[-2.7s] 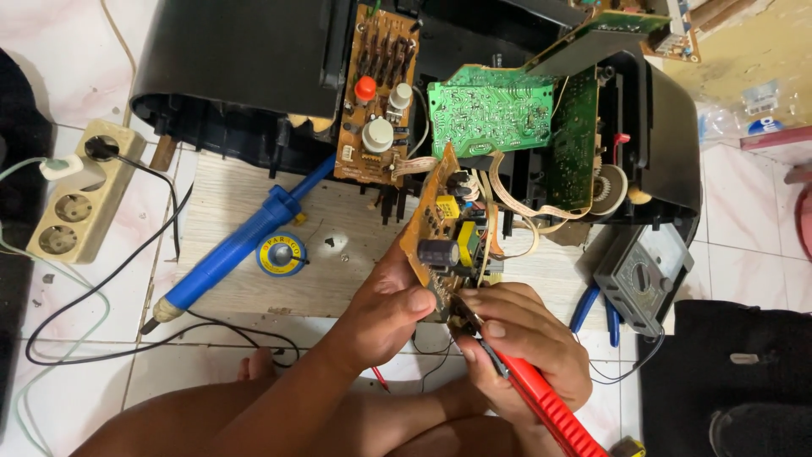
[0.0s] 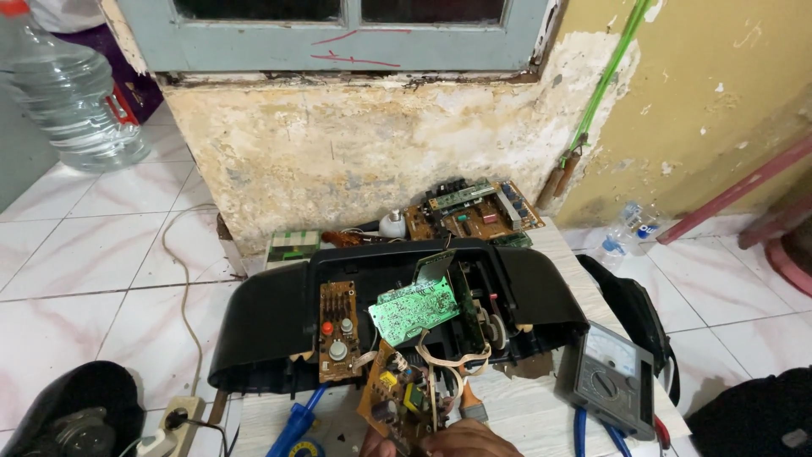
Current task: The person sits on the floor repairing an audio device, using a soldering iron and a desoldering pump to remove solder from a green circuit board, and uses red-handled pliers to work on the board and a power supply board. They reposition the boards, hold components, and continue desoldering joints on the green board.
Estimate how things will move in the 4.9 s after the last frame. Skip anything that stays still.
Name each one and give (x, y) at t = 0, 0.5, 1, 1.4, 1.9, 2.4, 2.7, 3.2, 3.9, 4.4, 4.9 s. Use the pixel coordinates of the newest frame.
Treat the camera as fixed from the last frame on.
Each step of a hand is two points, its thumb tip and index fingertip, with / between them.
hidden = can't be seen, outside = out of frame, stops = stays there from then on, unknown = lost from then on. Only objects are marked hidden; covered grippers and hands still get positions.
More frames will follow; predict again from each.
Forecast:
green and brown power supply circuit board: (391, 400) (395, 398) (410, 400) (402, 398) (389, 405) (391, 401) (391, 403) (421, 393) (440, 388) stops
red utility knife: hidden hidden hidden outside outside outside outside outside (556, 428) stops
right hand: outside/(437, 452) (468, 444)/outside (435, 444)/(438, 433) outside/(424, 443) outside/(422, 445) outside/(416, 437) (418, 453)/(424, 442) (437, 452)/(441, 439) (489, 413)/(486, 409) stops

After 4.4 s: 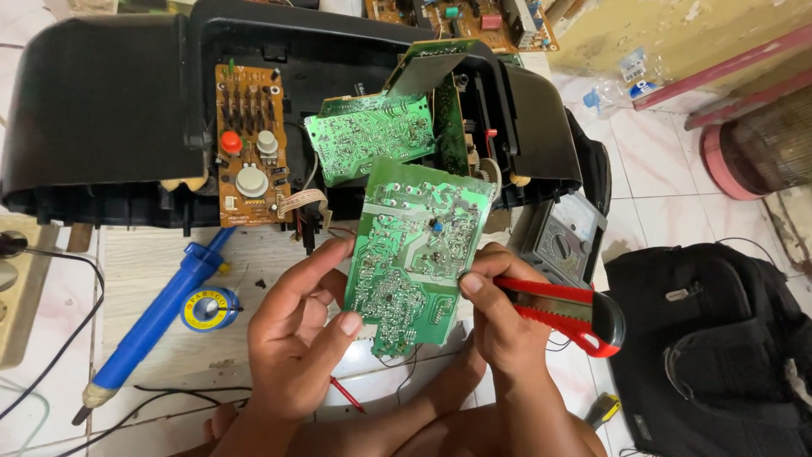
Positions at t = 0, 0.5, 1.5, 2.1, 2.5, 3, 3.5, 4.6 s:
green and brown power supply circuit board: (416, 251) (415, 254) (414, 254) (409, 253) (401, 263) (398, 274) (393, 284) (413, 280)
red utility knife: (562, 312) (568, 314) (565, 295) (555, 284) (526, 299) (506, 315) (541, 272) (565, 275)
left hand: (357, 324)/(340, 252) (356, 321)/(341, 256) (354, 322)/(339, 258) (347, 319)/(334, 256) (358, 314)/(345, 238) (383, 355)/(365, 248) (366, 363)/(374, 268) (376, 356)/(342, 278)
right hand: (471, 285)/(468, 284) (475, 287)/(470, 286) (479, 279)/(473, 279) (471, 284)/(465, 286) (448, 311)/(451, 307) (453, 332)/(455, 321) (490, 289)/(485, 277) (503, 297)/(499, 283)

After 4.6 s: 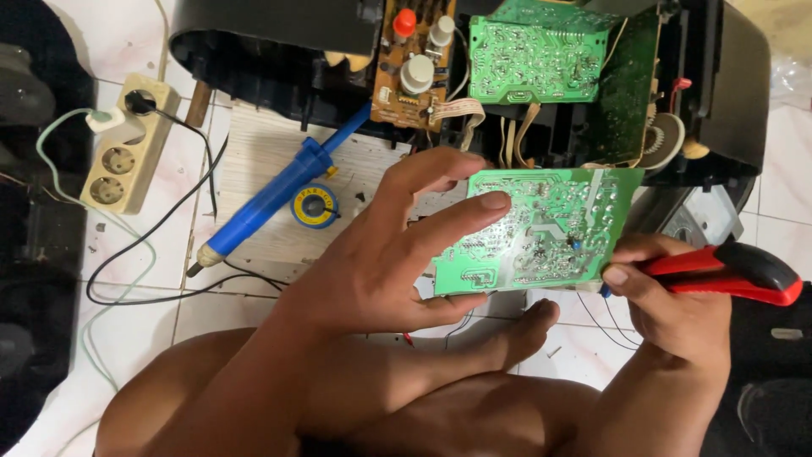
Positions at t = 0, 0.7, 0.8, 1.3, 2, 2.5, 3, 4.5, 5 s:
green and brown power supply circuit board: (533, 231) (517, 229) (517, 229) (516, 231) (518, 231) (522, 232) (524, 232) (501, 230) (493, 222)
red utility knife: (710, 273) (729, 293) (731, 294) (728, 298) (734, 299) (732, 297) (732, 299) (662, 297) (598, 235)
left hand: (482, 299)/(497, 203) (476, 290)/(483, 193) (475, 289)/(482, 194) (477, 286)/(481, 196) (479, 284)/(487, 199) (483, 283)/(490, 215) (487, 279)/(491, 217) (461, 283)/(500, 187) (461, 275)/(510, 212)
right hand: (616, 278)/(616, 262) (617, 290)/(623, 276) (617, 293)/(623, 280) (612, 297)/(618, 282) (614, 295)/(622, 281) (610, 293)/(619, 279) (612, 292)/(619, 279) (588, 303)/(594, 289) (619, 269)/(626, 244)

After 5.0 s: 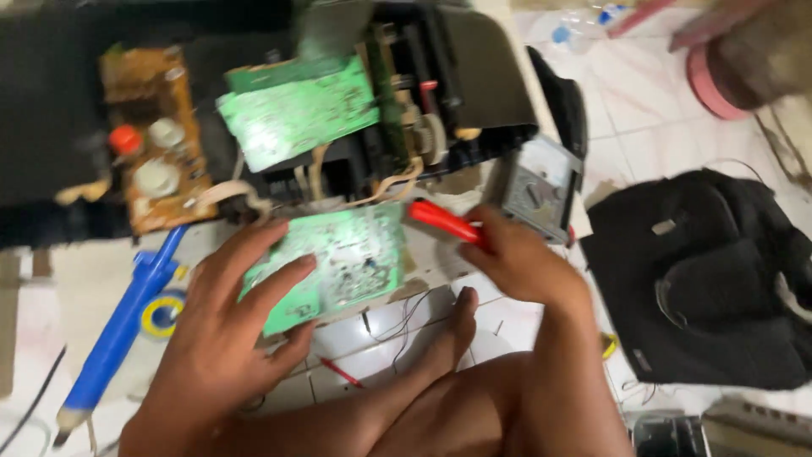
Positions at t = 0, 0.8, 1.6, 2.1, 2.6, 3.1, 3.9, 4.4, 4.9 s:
green and brown power supply circuit board: (330, 264) (349, 268) (343, 310) (343, 310) (343, 310) (343, 310) (328, 316) (326, 275) (309, 280)
red utility knife: (454, 225) (422, 220) (434, 235) (428, 238) stops
left hand: (306, 328)/(310, 263) (315, 311)/(309, 269) (366, 439)/(350, 434) outside outside outside unknown
right hand: (469, 252)/(471, 227) (441, 254)/(454, 214) (504, 307)/(508, 267) (446, 436)/(444, 415) outside/(452, 431) outside (419, 392)/(419, 389) (397, 291)/(396, 277) (383, 330)/(380, 307)

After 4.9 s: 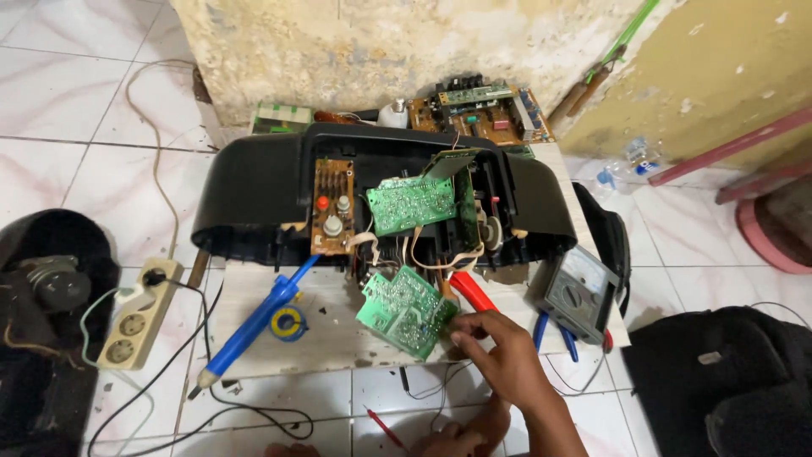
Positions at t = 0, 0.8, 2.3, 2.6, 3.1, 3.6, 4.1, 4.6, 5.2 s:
green and brown power supply circuit board: (407, 311) (405, 331) (424, 317) (424, 315) (422, 316) (418, 318) stops
left hand: outside/(482, 442) (376, 333)/(367, 320) (397, 348)/(390, 336) (396, 347)/(393, 343) (397, 348)/(387, 333) stops
right hand: (456, 340)/(455, 327) (454, 343)/(455, 335) (483, 311)/(487, 298) (482, 310)/(485, 297) (479, 312)/(482, 299) (474, 317)/(477, 305) (473, 319)/(474, 309) (471, 322)/(475, 311) (478, 317)/(481, 304)

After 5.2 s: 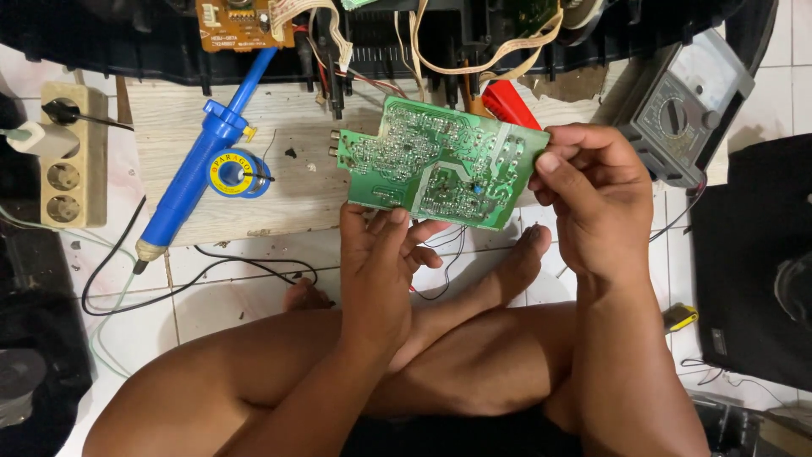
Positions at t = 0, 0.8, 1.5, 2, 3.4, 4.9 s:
left hand: (403, 218)/(389, 193) (404, 220)/(390, 195) (428, 234)/(389, 184) (416, 228)/(382, 186) (430, 229)/(392, 182) (429, 228)/(390, 185)
right hand: (548, 163)/(558, 140) (550, 161)/(560, 138) (533, 162)/(537, 141) (541, 160)/(548, 139) (558, 163)/(564, 114) (554, 166)/(559, 117)

